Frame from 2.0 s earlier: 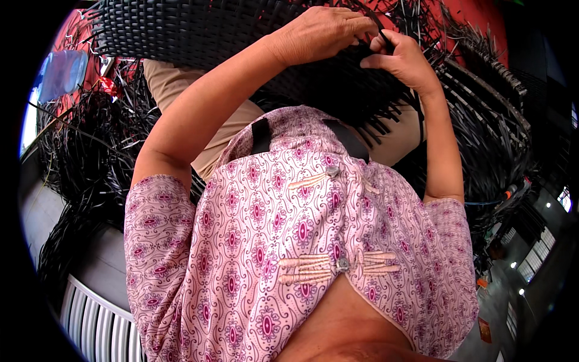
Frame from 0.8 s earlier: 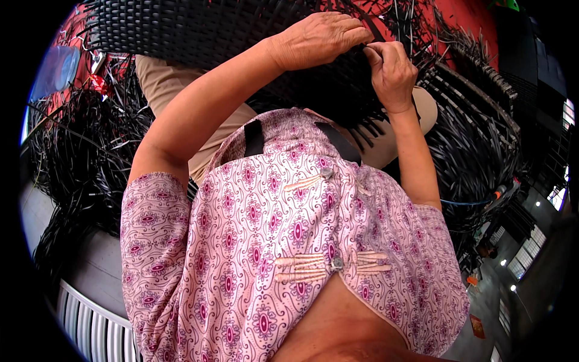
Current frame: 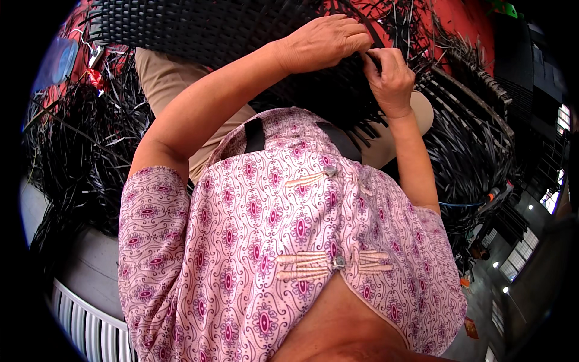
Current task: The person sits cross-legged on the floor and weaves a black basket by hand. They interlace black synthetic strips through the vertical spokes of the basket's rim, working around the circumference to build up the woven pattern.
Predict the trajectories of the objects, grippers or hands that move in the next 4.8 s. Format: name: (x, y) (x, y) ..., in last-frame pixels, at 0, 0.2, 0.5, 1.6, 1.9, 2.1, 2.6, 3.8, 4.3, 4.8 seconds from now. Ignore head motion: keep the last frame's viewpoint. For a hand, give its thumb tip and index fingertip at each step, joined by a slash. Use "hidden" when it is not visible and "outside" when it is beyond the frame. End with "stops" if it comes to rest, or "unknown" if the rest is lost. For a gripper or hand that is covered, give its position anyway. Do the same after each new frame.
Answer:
black woven basket panel: (244, 34) (244, 37) (252, 42) (287, 47) (266, 47) (267, 39) (325, 30) (319, 25) (307, 23) (303, 19)
left hand: (356, 50)/(360, 46) (347, 56)/(360, 50) (340, 58)/(364, 50) (312, 34)/(325, 11) (306, 29)/(322, 6) (302, 21)/outside (374, 19)/outside (351, 3)/outside (355, 3)/outside outside
right hand: (366, 53)/(373, 54) (364, 59)/(370, 57) (369, 68)/(373, 64) (368, 75)/(376, 73) (332, 46)/(349, 35) (339, 38)/(352, 29) (398, 24)/(410, 20) (373, 14)/(388, 5) (366, 7)/outside outside

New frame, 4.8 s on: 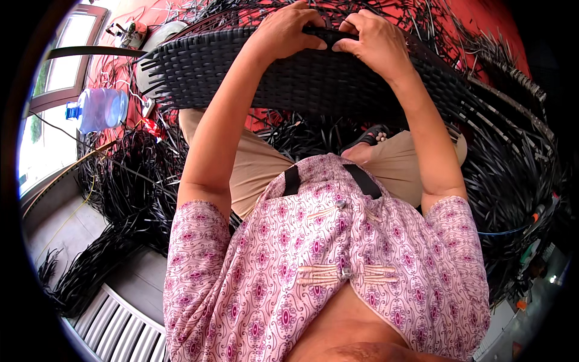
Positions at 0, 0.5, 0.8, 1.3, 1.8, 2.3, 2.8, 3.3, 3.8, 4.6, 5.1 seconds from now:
black woven basket panel: (312, 77) (311, 76) (309, 75) (304, 74) (295, 70) (293, 69) (291, 69) (280, 68) (284, 70) (274, 69) (281, 67)
left hand: (322, 44)/(318, 24) (321, 45)/(322, 26) (310, 43)/(312, 22) (311, 41)/(306, 23) (276, 21)/(291, 9) (269, 20)/(278, 11) (258, 21)/(271, 12) (247, 17)/(259, 11) (256, 11)/(267, 7) (215, 8)/outside (227, 7)/(235, 3)
right hand: (338, 46)/(347, 29) (335, 45)/(341, 29) (326, 40)/(332, 25) (323, 39)/(329, 25) (315, 37)/(322, 25) (290, 37)/(300, 20) (288, 37)/(300, 24) (258, 36)/(269, 13) (260, 34)/(269, 13) (249, 31)/(259, 20) (236, 33)/(248, 15)

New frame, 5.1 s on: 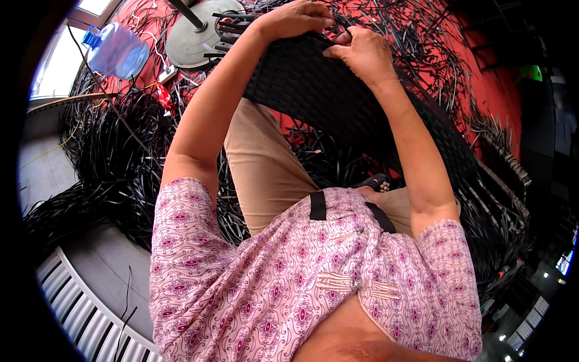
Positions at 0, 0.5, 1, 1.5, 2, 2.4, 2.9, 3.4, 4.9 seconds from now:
black woven basket panel: (348, 101) (347, 100) (344, 100) (344, 101) (337, 101) (337, 96) (337, 91) (346, 92) (366, 108)
left hand: (327, 23)/(332, 23) (334, 15)/(326, 25) (326, 11)/(325, 18) (322, 19)/(326, 16) (315, 21)/(322, 15) outside (249, 9)/(244, 6) (216, 6)/(208, 4) (352, 91)/(354, 62)
right hand: (328, 53)/(342, 42) (330, 53)/(345, 43) (320, 47)/(332, 36) (308, 44)/(327, 28) (306, 44)/(320, 31) (301, 38)/(313, 28) (291, 34)/(298, 30) (422, 113)/(426, 111) (461, 165)/(453, 170)

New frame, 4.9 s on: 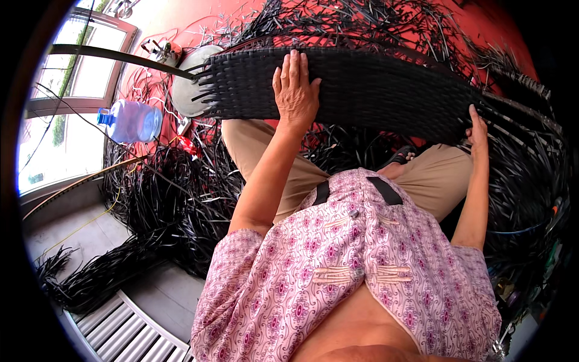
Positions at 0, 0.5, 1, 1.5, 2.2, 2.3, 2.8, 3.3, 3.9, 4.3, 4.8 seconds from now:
black woven basket panel: (344, 89) (349, 98) (346, 107) (343, 110) (366, 127) (374, 127) (366, 123) (352, 121) (345, 109) (336, 106) (330, 105)
left hand: (318, 79)/(304, 54) (283, 61)/(271, 41) (279, 61)/(269, 47) (277, 66)/(263, 49) (366, 98)/(368, 76) (371, 100)/(373, 80) (369, 103)/(374, 87) (365, 110)/(374, 93) (360, 112)/(365, 92) (346, 86)/(346, 77) (353, 85)/(349, 80)
right hand: (470, 106)/(467, 115) (450, 129)/(446, 139) (443, 148)/(437, 152) (438, 153)/(431, 154) (469, 166)/(468, 168) (471, 160)/(474, 159) (454, 151)/(458, 149) (449, 162)/(452, 161) (421, 129)/(420, 108) (409, 120)/(403, 107) (408, 116)/(402, 107)

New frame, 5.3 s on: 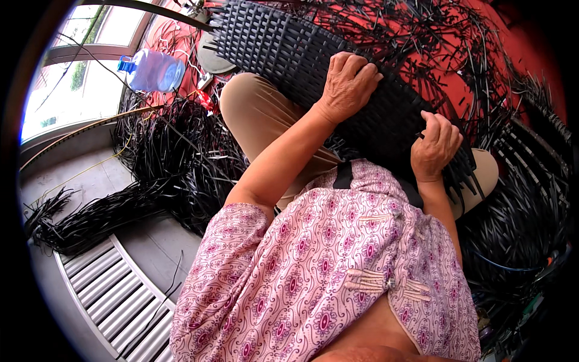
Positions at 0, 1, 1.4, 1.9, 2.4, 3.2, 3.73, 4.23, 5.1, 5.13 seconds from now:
black woven basket panel: (348, 91) (347, 84) (350, 88) (344, 82) (364, 98) (387, 116) (401, 122) (420, 132) (405, 125) (405, 125)
left hand: (379, 77)/(377, 70) (314, 25)/(280, 13) (307, 23)/(275, 11) (300, 18)/(268, 7) (290, 23)/(257, 19) (419, 153)/(436, 132) (448, 184)/(436, 184) (463, 171)/(445, 172) (462, 131)/(464, 128) (461, 132)/(464, 129)
right hand: (433, 123)/(426, 111) (431, 123)/(425, 109) (430, 123)/(424, 109) (431, 127)/(424, 112) (424, 160)/(423, 147) (475, 193)/(481, 179) (443, 192)/(449, 183) (467, 198)/(474, 190) unknown

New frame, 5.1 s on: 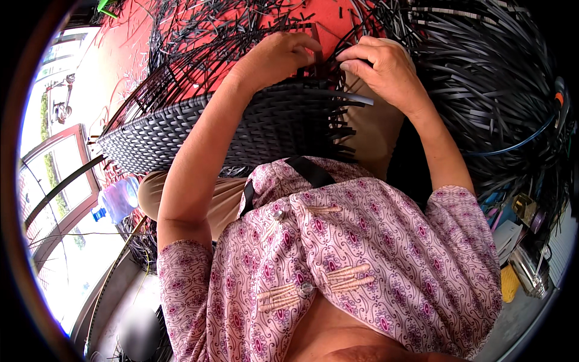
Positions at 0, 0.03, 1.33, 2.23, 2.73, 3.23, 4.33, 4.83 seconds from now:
black woven basket panel: (244, 118) (244, 118) (245, 119) (237, 119) (234, 122) (227, 122) (222, 122) (219, 123)
left hand: (308, 59)/(314, 50) (308, 59)/(314, 50) (307, 58)/(308, 48) (282, 56)/(289, 53) (262, 69)/(265, 64) (243, 66)/(256, 58) (206, 81)/(214, 78) (195, 84)/(209, 75)

